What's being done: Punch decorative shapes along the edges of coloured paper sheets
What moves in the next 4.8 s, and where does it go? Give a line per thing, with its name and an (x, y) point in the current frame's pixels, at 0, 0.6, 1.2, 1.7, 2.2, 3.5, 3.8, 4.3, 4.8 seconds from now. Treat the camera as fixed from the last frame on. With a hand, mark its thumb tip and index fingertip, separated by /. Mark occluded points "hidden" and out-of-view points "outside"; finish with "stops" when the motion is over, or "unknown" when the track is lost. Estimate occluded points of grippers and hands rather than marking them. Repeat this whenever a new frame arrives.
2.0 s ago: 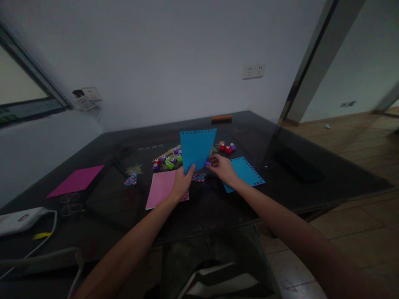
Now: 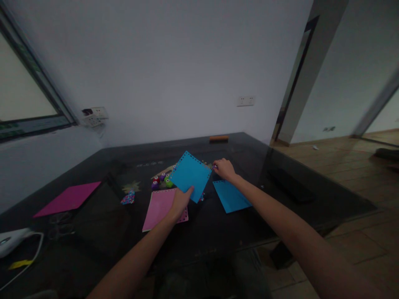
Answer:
blue paper sheet with punched edges: (191, 176) (195, 178) (212, 187) (217, 186) (217, 184) (237, 189) stops
left hand: (193, 186)/(191, 178) (195, 187)/(194, 179) (206, 193)/(204, 190) (204, 189)/(201, 197) (204, 189)/(200, 197) (223, 202)/(220, 191) stops
right hand: (215, 167)/(214, 166) (219, 165)/(217, 164) (227, 174)/(226, 177) (227, 179)/(227, 180) (229, 178)/(231, 179) (244, 181)/(245, 180) stops

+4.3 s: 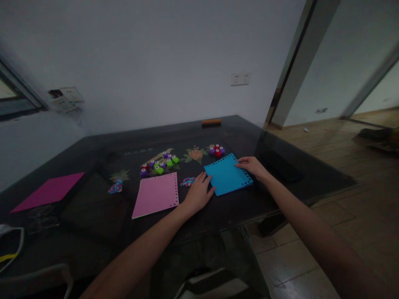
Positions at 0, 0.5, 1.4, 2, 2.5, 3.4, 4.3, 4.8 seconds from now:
left hand: (215, 188)/(212, 176) (215, 188)/(212, 177) (215, 189)/(212, 177) (213, 183)/(210, 172) (153, 179)/(158, 176) (157, 190)/(155, 176) (151, 181)/(148, 174) (150, 187)/(147, 189)
right hand: (235, 166)/(235, 164) (235, 166)/(235, 164) (238, 168)/(238, 165) (238, 165)/(238, 163) (226, 165)/(223, 161) (172, 184)/(173, 174) stops

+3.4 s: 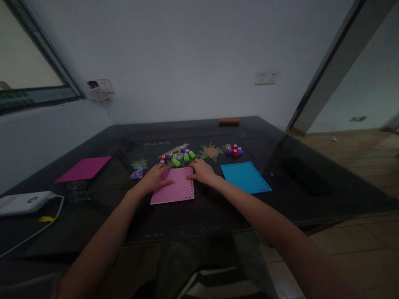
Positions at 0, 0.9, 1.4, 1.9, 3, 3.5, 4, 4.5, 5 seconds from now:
light pink paper sheet with punched edges: (174, 184) (174, 183) (174, 182) (176, 169) (202, 161) (204, 162) (204, 162) (203, 162) (200, 159)
left hand: (174, 182)/(172, 168) (169, 172)/(167, 165) (168, 177)/(165, 179) unknown
right hand: (187, 178)/(189, 168) (188, 178)/(190, 166) (188, 176)/(190, 166) (193, 165)/(195, 168) (215, 161)/(218, 163) (216, 162)/(218, 164) (217, 159)/(219, 166) stops

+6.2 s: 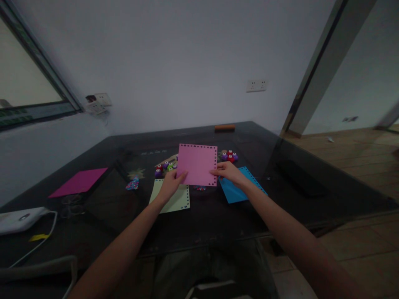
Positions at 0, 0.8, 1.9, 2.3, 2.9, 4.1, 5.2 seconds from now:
light pink paper sheet with punched edges: (197, 164) (202, 159) (207, 151) (203, 152) (203, 152) (198, 153) (201, 168)
purple craft punch: (158, 174) (156, 171) (170, 167) (190, 179) (195, 176) stops
left hand: (187, 172)/(186, 177) (158, 169)/(154, 165) (174, 170)/(171, 166) (197, 181)/(197, 175) (195, 177)/(197, 172) (197, 177)/(196, 176) (198, 178)/(198, 177)
right hand: (209, 172)/(211, 173) (212, 169)/(212, 169) (214, 162)/(217, 164) (210, 167)/(211, 165) (210, 167)/(211, 165) (205, 171)/(206, 169) (202, 172)/(204, 173)

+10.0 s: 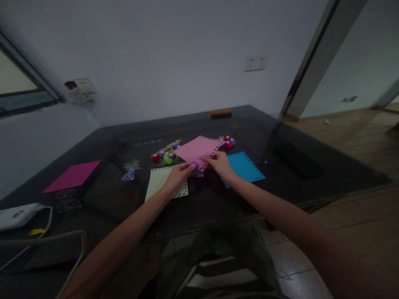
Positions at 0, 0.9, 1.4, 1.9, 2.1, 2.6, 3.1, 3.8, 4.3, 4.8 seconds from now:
light pink paper sheet with punched edges: (199, 150) (202, 151) (202, 152) (202, 152) (202, 152) (196, 150) (193, 156) (227, 123) (244, 133) (247, 131)
purple craft punch: (195, 165) (194, 169) (193, 168) (190, 166) (191, 167) hidden hidden (193, 158) (206, 148) (214, 142)
left hand: (197, 166)/(198, 166) (197, 172)/(199, 165) (192, 166)/(197, 166) (189, 161)/(194, 163) (193, 164)/(194, 164) (194, 164)/(194, 162) (188, 165)/(189, 160) (196, 160)/(195, 154) unknown
right hand: (201, 157)/(201, 157) (204, 154)/(204, 153) (204, 154)/(205, 153) (204, 154)/(206, 153) (205, 153)/(206, 153) (207, 150)/(205, 150) (205, 160)/(204, 155) (237, 135)/(238, 130) (255, 143)/(255, 139) (257, 142)/(258, 138)

